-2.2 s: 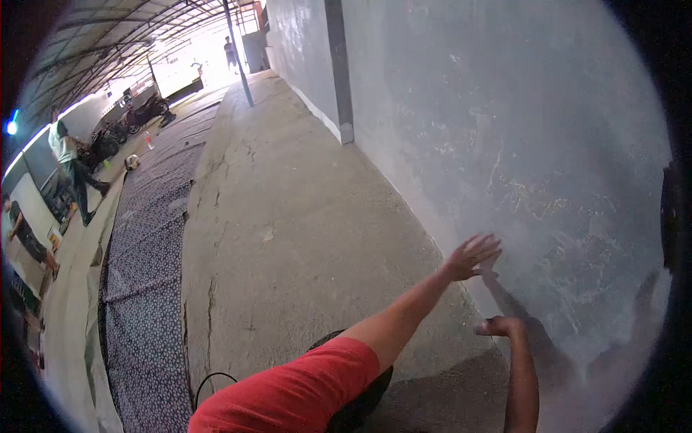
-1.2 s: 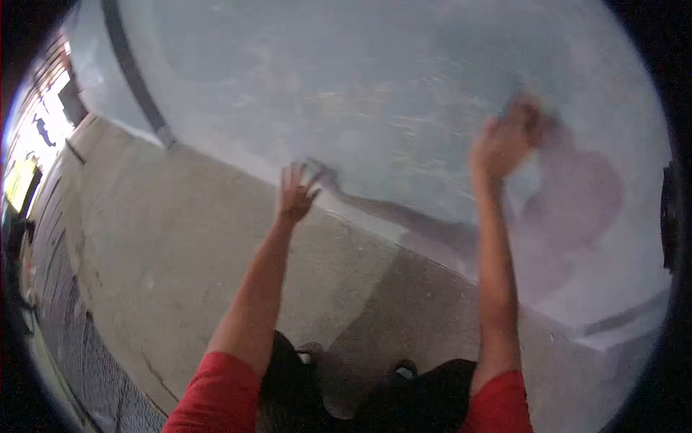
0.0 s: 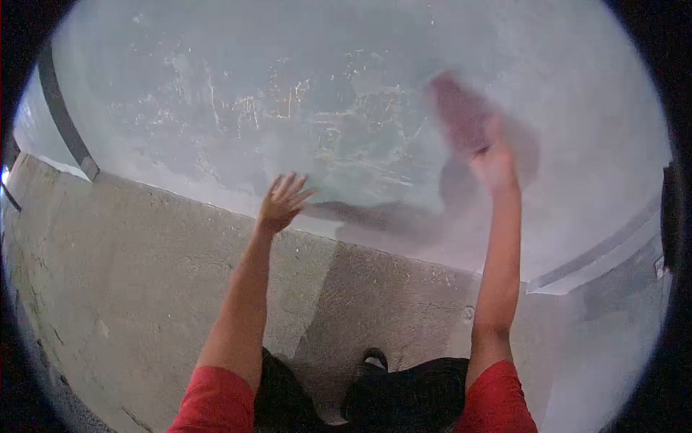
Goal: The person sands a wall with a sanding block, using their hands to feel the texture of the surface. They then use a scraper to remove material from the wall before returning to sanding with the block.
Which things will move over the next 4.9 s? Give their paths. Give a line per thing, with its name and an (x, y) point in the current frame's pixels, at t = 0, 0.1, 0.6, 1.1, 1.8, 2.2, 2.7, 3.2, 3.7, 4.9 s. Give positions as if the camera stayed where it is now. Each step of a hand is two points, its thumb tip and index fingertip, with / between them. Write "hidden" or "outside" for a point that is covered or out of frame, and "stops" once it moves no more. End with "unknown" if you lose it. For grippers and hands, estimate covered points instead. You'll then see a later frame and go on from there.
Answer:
folded sandpaper sheet: (463, 113) (529, 87) (316, 206) (351, 246) (379, 195) (351, 255) (583, 103) (310, 93) (327, 245) (270, 225)
left hand: (305, 207)/(315, 188) (278, 203)/(285, 182) (215, 198)/(210, 174) (351, 189)/(364, 167) (275, 208)/(292, 201) (343, 181)/(362, 159) (303, 219)/(325, 218) (251, 187)/(262, 173) (380, 154)/(392, 121) (160, 184)/(145, 178)
right hand: (481, 116)/(462, 113) (536, 110)/(512, 92) (313, 224)/(302, 208) (346, 241)/(351, 237) (368, 207)/(363, 189) (353, 269)/(346, 257) (562, 107)/(564, 104) (295, 119)/(297, 85) (321, 246)/(326, 241) (262, 236)/(262, 231)

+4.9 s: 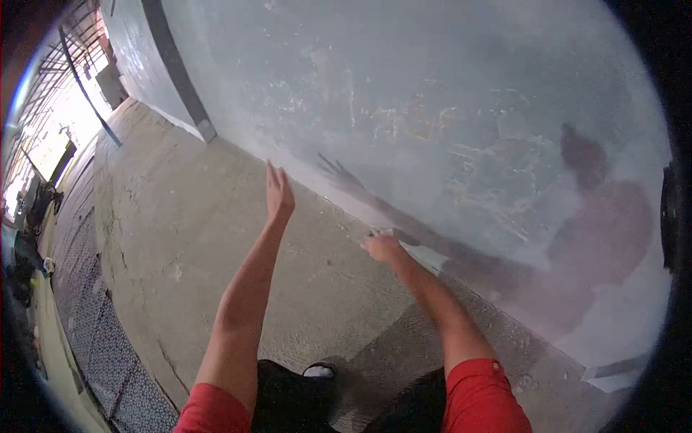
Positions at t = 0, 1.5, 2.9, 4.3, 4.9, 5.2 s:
folded sandpaper sheet: (379, 236) (520, 176) (544, 171) (500, 166) (494, 162) (490, 152)
left hand: (282, 169)/(267, 160) (425, 142)/(397, 118) (422, 134)/(393, 104) unknown
right hand: (369, 244)/(370, 239) (499, 187)/(522, 166) (512, 169)/(541, 150) (492, 188)/(487, 161) (481, 182)/(479, 154) (477, 174)/(475, 148)

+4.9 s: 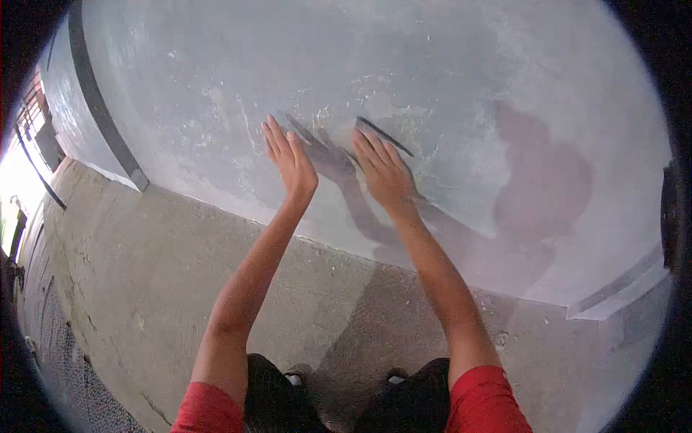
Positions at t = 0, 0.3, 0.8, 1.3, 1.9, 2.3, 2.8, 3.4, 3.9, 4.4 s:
folded sandpaper sheet: (375, 143) (368, 135) (353, 135) (329, 118) (377, 135) (352, 111) (349, 125) (381, 150) (322, 111) (351, 126)
right hand: (368, 164)/(358, 140) (360, 158)/(353, 136) (353, 159)/(338, 137) (323, 141)/(314, 117) (371, 157)/(363, 131) (347, 135)/(339, 107) (344, 148)/(335, 122) (374, 172)/(359, 149) (318, 137)/(301, 111) (338, 149)/(329, 127)

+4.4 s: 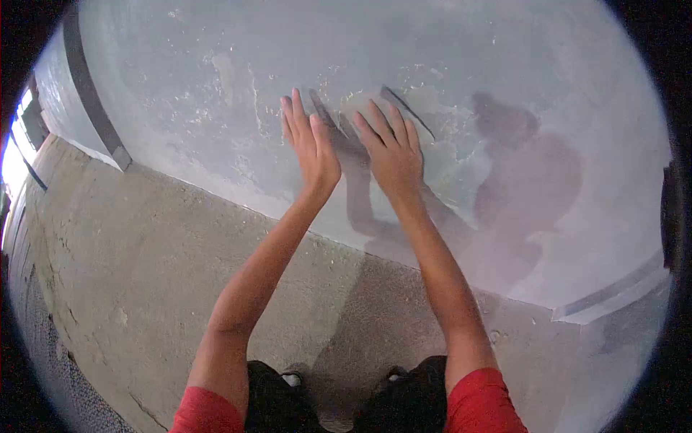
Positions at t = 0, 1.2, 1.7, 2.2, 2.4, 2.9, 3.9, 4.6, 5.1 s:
folded sandpaper sheet: (387, 117) (396, 120) (359, 85) (419, 148) (398, 125) (402, 142) (422, 158) (389, 165) (311, 128)
right hand: (368, 141)/(361, 114) (384, 144)/(368, 118) (346, 112)/(333, 79) (410, 169)/(389, 144) (386, 152)/(366, 124) (392, 167)/(374, 144) (409, 182)/(393, 161) (385, 187)/(367, 168) (308, 148)/(300, 124)

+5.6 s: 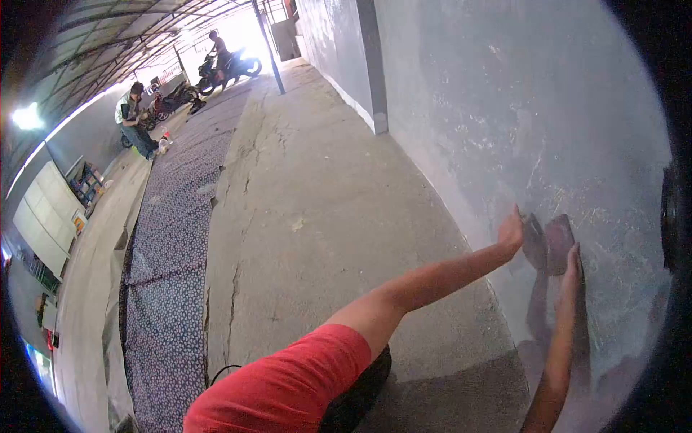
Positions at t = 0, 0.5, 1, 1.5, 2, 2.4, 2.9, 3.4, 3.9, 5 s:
folded sandpaper sheet: (559, 244) (543, 228) (497, 206) (548, 220) stops
left hand: (519, 207)/(518, 214) (545, 212)/(553, 229) (512, 204)/(504, 206) (555, 232)/(544, 214) (561, 236)/(552, 211) (553, 233)/(546, 208) (552, 234)/(547, 209) (551, 230)/(546, 208) (553, 230)/(546, 209) (556, 235)/(547, 209)
right hand: (571, 244)/(568, 243) (563, 235)/(550, 223) (486, 321)/(491, 315) (487, 326)/(489, 325) (489, 336)/(494, 332) (480, 322)/(483, 320) (493, 330)/(499, 326) (499, 331)/(504, 329) stops

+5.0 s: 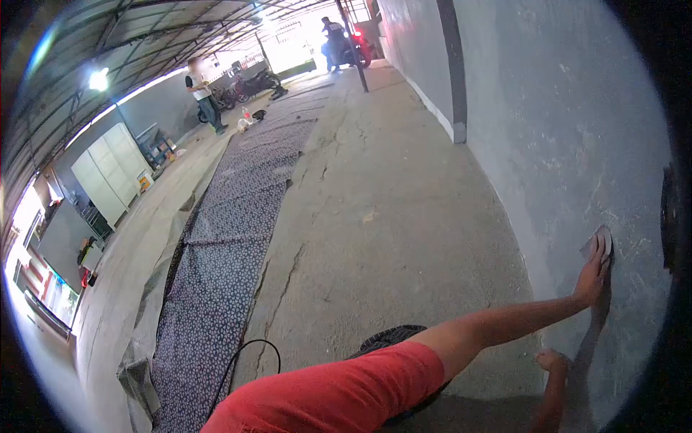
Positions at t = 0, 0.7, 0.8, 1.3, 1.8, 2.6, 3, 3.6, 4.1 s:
folded sandpaper sheet: (597, 245) (594, 231) (587, 223) (591, 226) (591, 232) (592, 228) (585, 214) (589, 213) (594, 226)
left hand: (605, 260)/(600, 232) (602, 236)/(600, 223) (597, 222)/(592, 209) (601, 240)/(596, 220) (599, 241)/(595, 219) (601, 235)/(594, 214) (594, 210)/(588, 200) (597, 218)/(593, 201) (601, 233)/(597, 211)
right hand: (536, 356)/(540, 356) (534, 367)/(540, 367) (531, 369)/(533, 371) (529, 371)/(533, 371) (528, 376)/(532, 376) (530, 360)/(533, 359) (535, 377)/(538, 376) (529, 361)/(532, 359) (532, 369)/(536, 369)

